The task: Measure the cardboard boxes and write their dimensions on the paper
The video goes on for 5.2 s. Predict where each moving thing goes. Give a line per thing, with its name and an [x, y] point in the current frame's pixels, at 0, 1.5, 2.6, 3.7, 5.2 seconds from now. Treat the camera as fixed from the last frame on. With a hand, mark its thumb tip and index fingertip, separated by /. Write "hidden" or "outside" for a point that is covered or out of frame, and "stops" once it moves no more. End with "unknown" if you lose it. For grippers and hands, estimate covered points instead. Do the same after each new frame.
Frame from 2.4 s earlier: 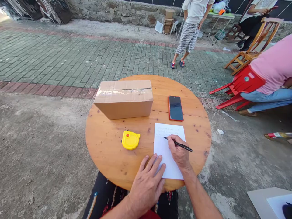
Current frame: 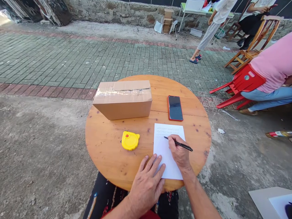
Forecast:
black pen: [179, 144] [182, 143] [185, 143] [189, 143] outside
right hand: [170, 137]/[168, 140] [172, 137]/[169, 140] [174, 137]/[172, 139] [180, 136]/[176, 137] [177, 156]/[176, 147]

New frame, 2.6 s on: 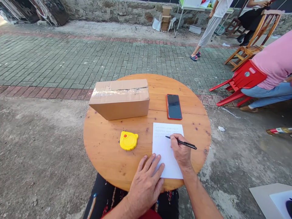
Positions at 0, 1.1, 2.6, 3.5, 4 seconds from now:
brown cardboard box: [120, 99] [120, 99] [120, 99] [120, 99] [121, 110]
black pen: [182, 142] [185, 143] outside stops
white sheet of paper: [168, 150] [168, 150] [173, 148] [175, 148] [175, 148]
right hand: [173, 136]/[171, 138] [178, 135]/[175, 136] [176, 156]/[175, 146] [143, 141]/[149, 125] [142, 116]/[146, 105]

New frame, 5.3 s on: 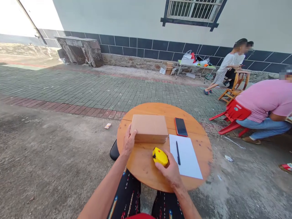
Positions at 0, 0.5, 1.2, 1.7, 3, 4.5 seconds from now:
brown cardboard box: [149, 128] [149, 128] [148, 146] [150, 143] [153, 143] [153, 143]
yellow tape measure: [160, 157] [185, 135] [211, 170] [244, 181] outside [194, 119]
left hand: [135, 130]/[132, 124] [135, 130]/[133, 123] [132, 155]/[127, 142] [137, 150]/[133, 140] [142, 165]/[134, 173] [139, 123]/[137, 126]
right hand: [158, 163]/[162, 150] [176, 133]/[173, 129] [195, 160]/[185, 150] [198, 158]/[189, 149] [198, 190]/[194, 174] [188, 138]/[191, 134]

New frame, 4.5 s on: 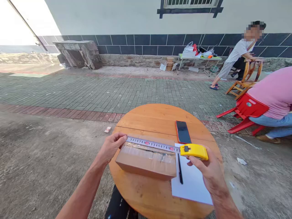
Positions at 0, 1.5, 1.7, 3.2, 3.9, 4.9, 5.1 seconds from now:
yellow tape measure: [194, 151] [188, 146] [189, 146] [159, 216] outside outside outside
left hand: [128, 136]/[127, 138] [128, 138]/[129, 138] [128, 138]/[129, 139] [161, 137]/[160, 138] [162, 140]/[161, 143] [158, 134]/[157, 136] [137, 149]/[139, 148]
right hand: [190, 155]/[194, 147] [184, 150]/[188, 141] [184, 149]/[189, 141] [154, 213]/[160, 191] [148, 218]/[155, 192] outside/[173, 195] outside/[186, 206]

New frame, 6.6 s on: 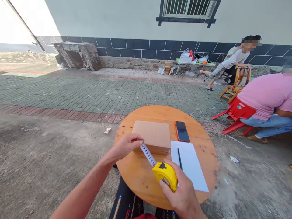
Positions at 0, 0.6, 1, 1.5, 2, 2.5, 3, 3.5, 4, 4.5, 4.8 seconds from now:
brown cardboard box: [151, 136] [151, 136] [151, 136] [151, 136] [151, 136] [151, 136] [151, 136] [151, 136] [151, 136] [151, 136] [152, 125]
yellow tape measure: [165, 175] [152, 157] [150, 159] [147, 159] [146, 159] [147, 158] [154, 156] [151, 173] [169, 177] [173, 152] [171, 145]
left hand: [143, 141]/[144, 142] [154, 120]/[152, 123] [153, 122]/[152, 125] [156, 122]/[155, 121] [155, 122]/[154, 122] [155, 122]/[154, 122] [150, 115]/[150, 118] [139, 162]/[143, 160] [127, 159]/[125, 150] [138, 136]/[139, 134] [140, 140]/[140, 131]
right hand: [165, 177]/[165, 161] [149, 157]/[154, 144] [146, 159]/[152, 146] [142, 160]/[149, 146] [141, 160]/[148, 146] [143, 160]/[149, 146] [152, 157]/[158, 143] [154, 179]/[153, 166] [168, 180]/[170, 167] [172, 156]/[172, 144] [172, 150]/[170, 140]

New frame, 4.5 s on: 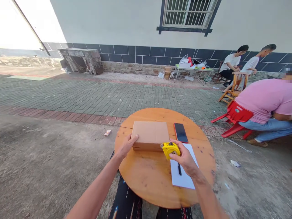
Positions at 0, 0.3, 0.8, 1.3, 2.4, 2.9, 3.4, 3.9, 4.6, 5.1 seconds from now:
brown cardboard box: [150, 135] [151, 126] [154, 123] stops
yellow tape measure: [171, 150] [170, 145] [166, 147] [141, 148] [142, 147] [144, 154] [144, 148] stops
black pen: [179, 167] [179, 167] [179, 167] [179, 167] [179, 158] [196, 160] [213, 177] [226, 181] [201, 168] [189, 161]
white sheet of paper: [184, 165] [184, 165] [184, 165] [184, 165] [184, 165] [184, 165] [184, 165] [188, 165] [179, 168] [178, 166]
left hand: [138, 135]/[139, 133] [140, 139]/[140, 131] [139, 135]/[137, 128] [133, 166]/[131, 155] [145, 151]/[139, 140] [146, 143]/[144, 154] [144, 151]/[140, 147] [181, 190]/[184, 177] [170, 194]/[174, 181] [176, 186]/[178, 175]
right hand: [171, 154]/[170, 142] [170, 148]/[168, 139] [166, 149]/[165, 140] [141, 146]/[140, 142] [182, 164]/[182, 167] [197, 167]/[195, 163] [214, 181]/[208, 173] [231, 183]/[220, 174] [195, 163]/[191, 163] [180, 156]/[178, 157]

